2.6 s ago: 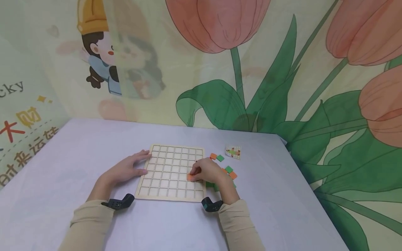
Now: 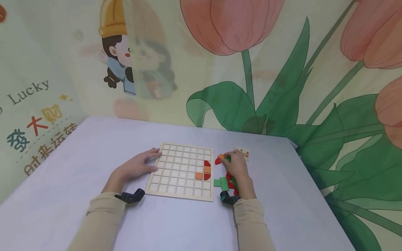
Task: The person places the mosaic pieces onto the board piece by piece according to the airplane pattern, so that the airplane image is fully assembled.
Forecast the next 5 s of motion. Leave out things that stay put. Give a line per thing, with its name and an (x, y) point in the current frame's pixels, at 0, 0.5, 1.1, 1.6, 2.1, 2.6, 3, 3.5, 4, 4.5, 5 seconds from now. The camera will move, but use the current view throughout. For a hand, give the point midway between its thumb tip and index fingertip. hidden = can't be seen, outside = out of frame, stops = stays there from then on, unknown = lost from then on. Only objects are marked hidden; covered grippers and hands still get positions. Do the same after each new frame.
orange square mosaic tile: (221, 157) (220, 156) (210, 160) (203, 165) (201, 169) stops
right hand: (221, 158) (220, 157) (209, 161) (203, 167) (201, 170) (200, 170) (200, 170) (199, 170) (196, 170) (201, 164) (225, 161)

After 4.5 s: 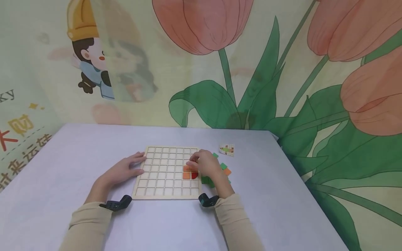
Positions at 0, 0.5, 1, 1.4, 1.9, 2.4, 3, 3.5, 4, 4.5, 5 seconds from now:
green square mosaic tile: (224, 167) (224, 167) (224, 167) (223, 165) (221, 164) (219, 161) (211, 157) (191, 160) (180, 166) stops
right hand: (187, 163) (211, 159) (221, 164) (221, 166) (220, 165) (217, 161) (209, 158) (189, 160) (178, 167) stops

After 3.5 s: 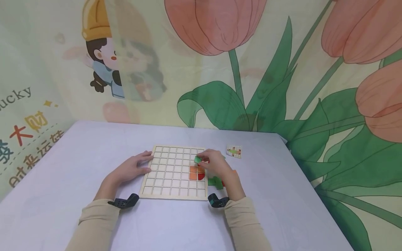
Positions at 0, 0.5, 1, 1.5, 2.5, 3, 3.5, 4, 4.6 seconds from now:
green square mosaic tile: (198, 160) (187, 167) stops
right hand: (196, 161) (185, 167) (183, 169) (184, 169) (184, 168) (183, 168) (218, 154) (220, 158) (221, 159)

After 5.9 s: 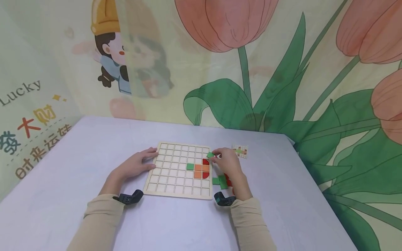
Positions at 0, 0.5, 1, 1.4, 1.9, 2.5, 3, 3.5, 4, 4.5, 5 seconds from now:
green square mosaic tile: (210, 155) (198, 163) (193, 169) (191, 171) stops
right hand: (210, 157) (197, 164) (191, 170) (190, 172) (189, 174) (189, 176) (189, 175) (189, 176) (189, 175) (189, 175) (200, 167)

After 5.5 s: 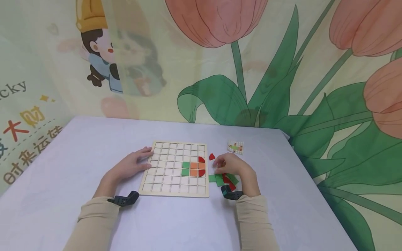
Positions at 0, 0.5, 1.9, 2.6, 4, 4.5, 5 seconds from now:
green square mosaic tile: (219, 177) (218, 175) (212, 167) (211, 166) (212, 162) (210, 158) (198, 153)
right hand: (212, 170) (214, 172) (210, 169) (208, 168) (210, 164) (209, 159) (197, 155)

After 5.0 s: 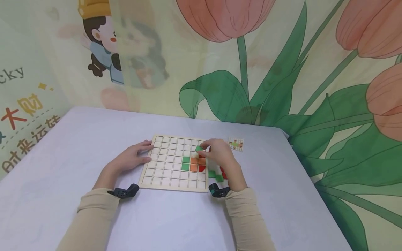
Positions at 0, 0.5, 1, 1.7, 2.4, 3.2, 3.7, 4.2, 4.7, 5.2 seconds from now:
green square mosaic tile: (199, 149) (184, 154) (177, 158) stops
right hand: (198, 151) (182, 156) (176, 159) (175, 161) (176, 160) (176, 161) (177, 161) (178, 161) (180, 161) (205, 153)

